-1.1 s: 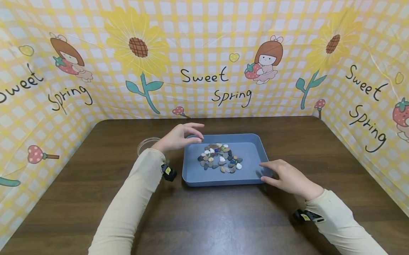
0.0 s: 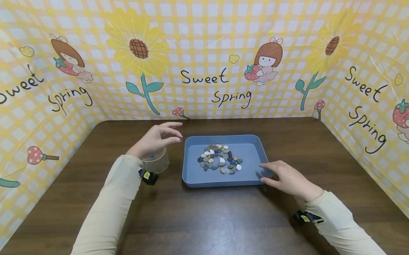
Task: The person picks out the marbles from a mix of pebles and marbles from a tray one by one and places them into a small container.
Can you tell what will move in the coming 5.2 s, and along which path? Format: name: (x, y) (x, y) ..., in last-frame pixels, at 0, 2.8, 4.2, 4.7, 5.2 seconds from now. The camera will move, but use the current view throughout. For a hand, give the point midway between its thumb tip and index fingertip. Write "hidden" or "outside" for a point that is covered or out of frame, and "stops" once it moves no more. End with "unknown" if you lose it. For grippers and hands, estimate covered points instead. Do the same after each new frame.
left hand: (175, 139) (159, 138) (206, 137) (212, 142) (213, 141)

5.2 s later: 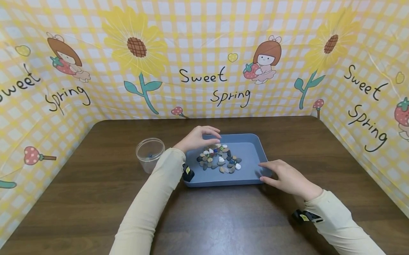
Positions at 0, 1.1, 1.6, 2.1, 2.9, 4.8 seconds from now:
dark green glass marble: (217, 154) (217, 154) (216, 154) (216, 154) (217, 153) (218, 141)
left hand: (212, 140) (211, 150) (210, 152) (210, 154) (210, 155) (211, 142)

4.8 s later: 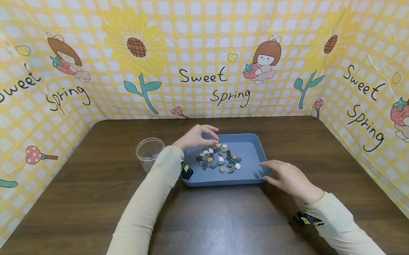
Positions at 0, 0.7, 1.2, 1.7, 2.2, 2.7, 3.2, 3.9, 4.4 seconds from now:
dark green glass marble: (218, 141) (219, 139) (215, 137) (206, 137) (194, 135) (180, 133) (170, 134) (160, 137) (160, 141)
left hand: (211, 142) (211, 140) (207, 138) (199, 137) (187, 135) (173, 133) (163, 134) (154, 138) (153, 142)

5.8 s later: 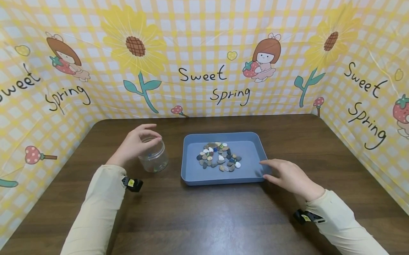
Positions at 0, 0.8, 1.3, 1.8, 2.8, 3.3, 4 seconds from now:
left hand: (156, 139) (182, 134) (197, 134) (206, 136) (208, 147) (207, 151) (207, 153)

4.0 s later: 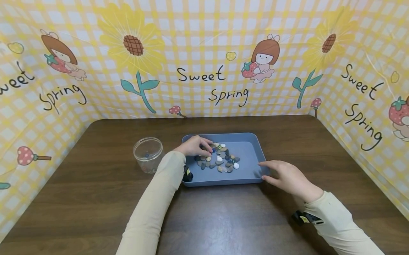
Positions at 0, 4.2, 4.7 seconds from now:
dark red glass marble: (211, 154) (199, 138) (192, 138)
left hand: (205, 154) (193, 140) (186, 140)

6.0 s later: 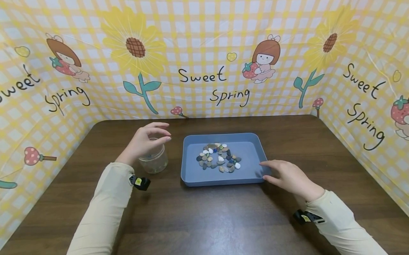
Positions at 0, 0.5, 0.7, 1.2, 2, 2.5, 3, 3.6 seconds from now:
dark red glass marble: (171, 137) (162, 138) (160, 139) (158, 144) hidden hidden hidden hidden
left hand: (164, 138) (156, 139) (154, 140) (153, 145) (155, 148) (158, 146) (172, 142) (193, 135)

